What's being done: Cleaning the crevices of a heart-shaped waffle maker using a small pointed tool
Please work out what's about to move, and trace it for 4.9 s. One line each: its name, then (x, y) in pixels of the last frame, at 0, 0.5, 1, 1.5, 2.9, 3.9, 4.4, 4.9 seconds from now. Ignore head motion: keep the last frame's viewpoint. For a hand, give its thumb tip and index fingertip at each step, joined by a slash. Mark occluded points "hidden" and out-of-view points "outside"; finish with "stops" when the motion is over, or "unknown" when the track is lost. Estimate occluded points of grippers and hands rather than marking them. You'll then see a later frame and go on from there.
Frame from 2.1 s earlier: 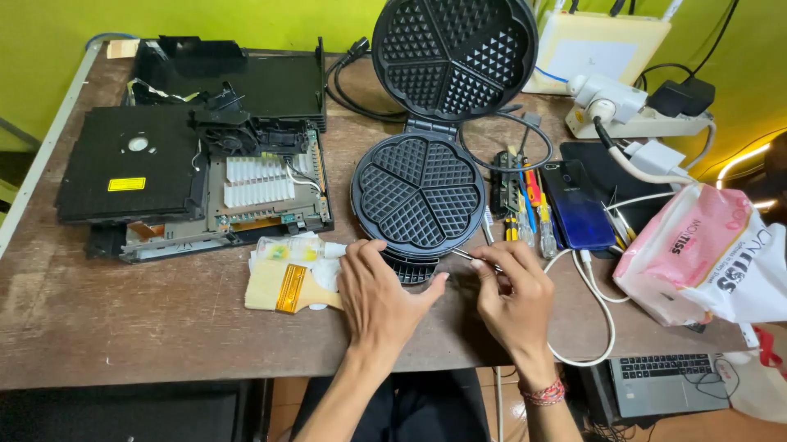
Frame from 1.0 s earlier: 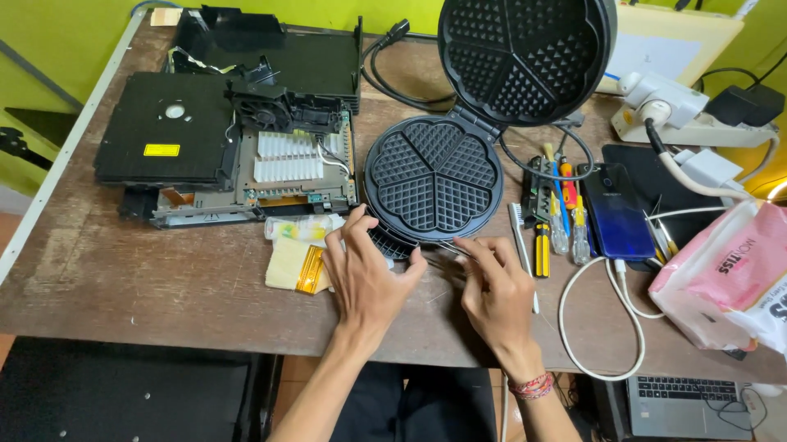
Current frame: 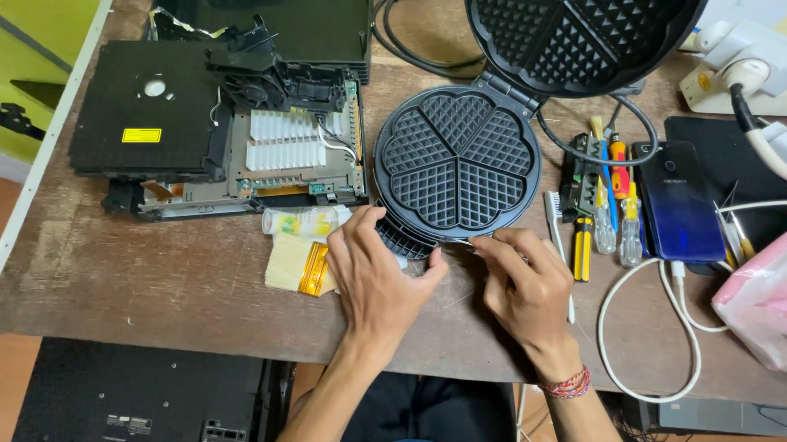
curved metal tweezers: (475, 244) (466, 244) (467, 247) (469, 249) (493, 257) (526, 256) (547, 253) (550, 252)
right hand: (486, 241)/(472, 248) (481, 242)/(465, 251) (481, 242)/(465, 247) (484, 243)/(470, 247) (497, 251)/(489, 255) (519, 261)/(520, 244) (550, 253)/(543, 240) (554, 249)/(546, 236)

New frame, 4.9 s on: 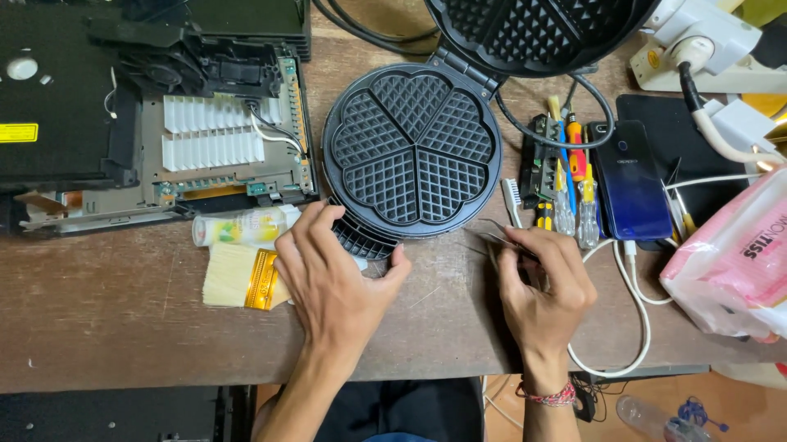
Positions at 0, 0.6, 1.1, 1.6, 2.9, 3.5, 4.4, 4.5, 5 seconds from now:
curved metal tweezers: (514, 244) (489, 251) (480, 245) (476, 250) (477, 248) (478, 247) (480, 252) (482, 255) (476, 249)
right hand: (518, 240)/(509, 228) (488, 249)/(482, 244) (487, 234)/(483, 238) (482, 247)/(480, 248) (463, 253)/(467, 236) (476, 243)/(469, 239) (471, 252)/(473, 243) (474, 243)/(473, 247) (468, 235)/(464, 243)

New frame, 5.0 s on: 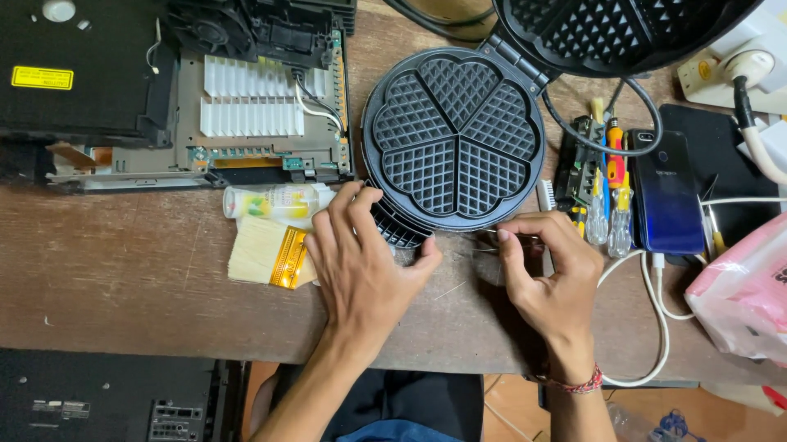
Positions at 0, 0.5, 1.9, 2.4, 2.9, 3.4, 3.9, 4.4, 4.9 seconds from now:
curved metal tweezers: (514, 243) (515, 243) (498, 248) (519, 247) (513, 245) (508, 243) stops
right hand: (508, 228)/(501, 235) (504, 228)/(499, 233) (485, 240)/(489, 241) (502, 233)/(506, 240) (495, 236)/(502, 245) (493, 236)/(498, 243) (501, 231)/(505, 242) (489, 232)/(494, 239) (490, 233)/(493, 243)

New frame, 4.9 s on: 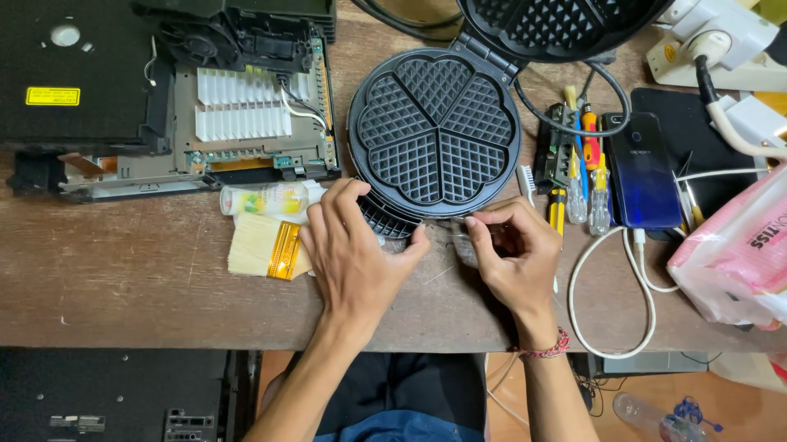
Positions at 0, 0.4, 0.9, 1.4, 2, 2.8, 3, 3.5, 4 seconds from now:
curved metal tweezers: (487, 228) (483, 226) (481, 226) (485, 228) (484, 228) (479, 229) (475, 229) (460, 229) (470, 228)
right hand: (471, 217)/(475, 225) (467, 217)/(471, 225) (465, 217)/(469, 226) (466, 216)/(470, 223) (467, 219)/(471, 226) (466, 218)/(468, 225) (461, 222)/(464, 227) (449, 221)/(458, 230) (453, 221)/(458, 227)

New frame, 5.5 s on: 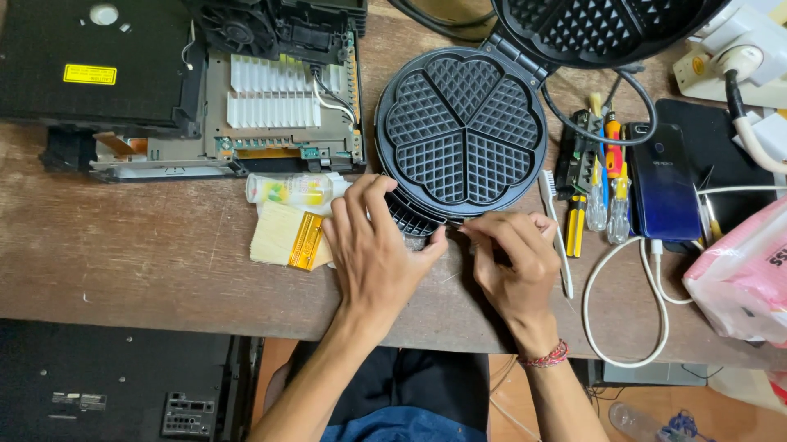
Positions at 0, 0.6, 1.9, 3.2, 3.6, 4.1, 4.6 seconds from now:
curved metal tweezers: (473, 227) (477, 227) (476, 227) (485, 227) (485, 225) (484, 223) (508, 223)
right hand: (476, 221)/(469, 228) (478, 222)/(479, 227) (482, 222)/(481, 228) (486, 220)/(490, 224) (488, 221)/(492, 226) (490, 220)/(489, 224) (508, 219)/(511, 218)

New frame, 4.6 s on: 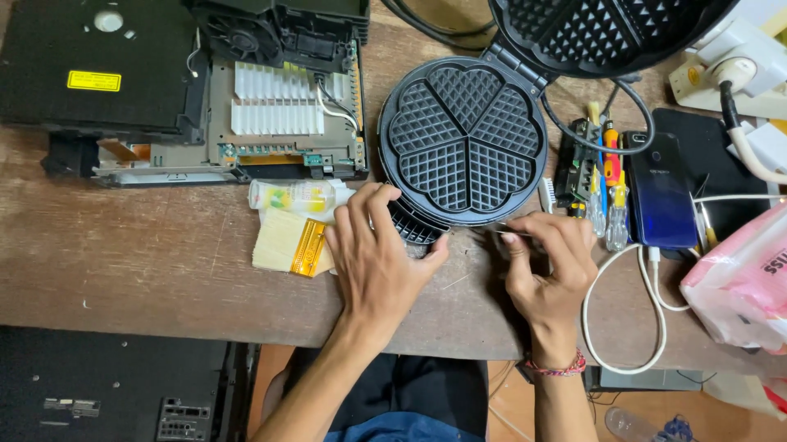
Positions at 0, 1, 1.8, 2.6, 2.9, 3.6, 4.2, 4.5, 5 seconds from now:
curved metal tweezers: (510, 232) (495, 226) (489, 228) (496, 229) (489, 228) (488, 232) (464, 234) (485, 237) (533, 228)
right hand: (510, 228)/(513, 227) (493, 224)/(495, 219) (493, 227)/(490, 220) (495, 229)/(499, 221) (492, 228)/(493, 221) (489, 231)/(492, 222) (466, 230)/(464, 219) (487, 236)/(489, 221) (533, 228)/(535, 225)

